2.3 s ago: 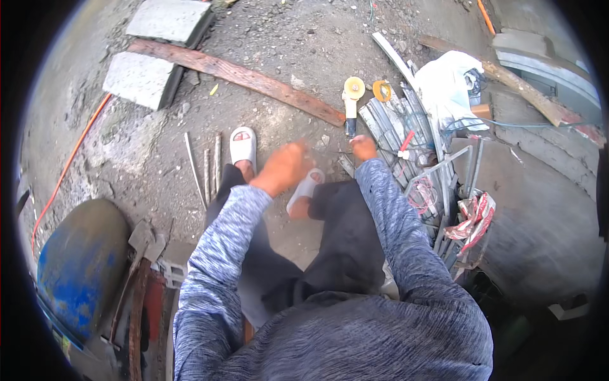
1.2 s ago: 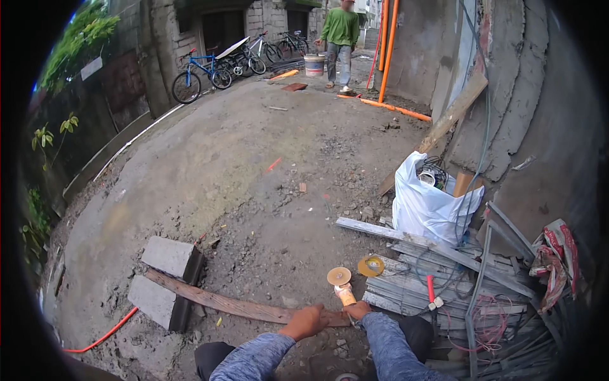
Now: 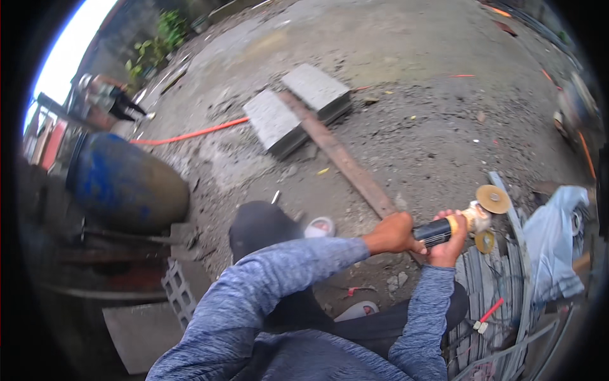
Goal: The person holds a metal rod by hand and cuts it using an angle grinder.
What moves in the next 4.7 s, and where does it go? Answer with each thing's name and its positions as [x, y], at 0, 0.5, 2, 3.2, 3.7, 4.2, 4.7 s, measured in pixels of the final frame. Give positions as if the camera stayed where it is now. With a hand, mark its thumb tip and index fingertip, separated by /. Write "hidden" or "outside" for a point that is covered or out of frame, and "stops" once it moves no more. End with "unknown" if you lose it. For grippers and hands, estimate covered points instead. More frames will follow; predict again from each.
angle grinder: [457, 224] [452, 217] [455, 216] [413, 240] [404, 220] [407, 213] [406, 211]
shiny silver metal rod: [267, 225] [267, 225] [267, 225] [338, 201] [337, 208] stops
left hand: [417, 251]/[406, 236] [403, 246]/[400, 240] [504, 226]/[492, 215] [335, 206]/[337, 199] [346, 210]/[345, 205] [355, 208]/[351, 206] [356, 207]/[351, 206]
right hand: [459, 211]/[454, 212] [453, 205]/[448, 208] [438, 223]/[436, 228] [403, 250]/[413, 245] [396, 231]/[406, 224] [399, 224]/[407, 217] [399, 220]/[406, 213]

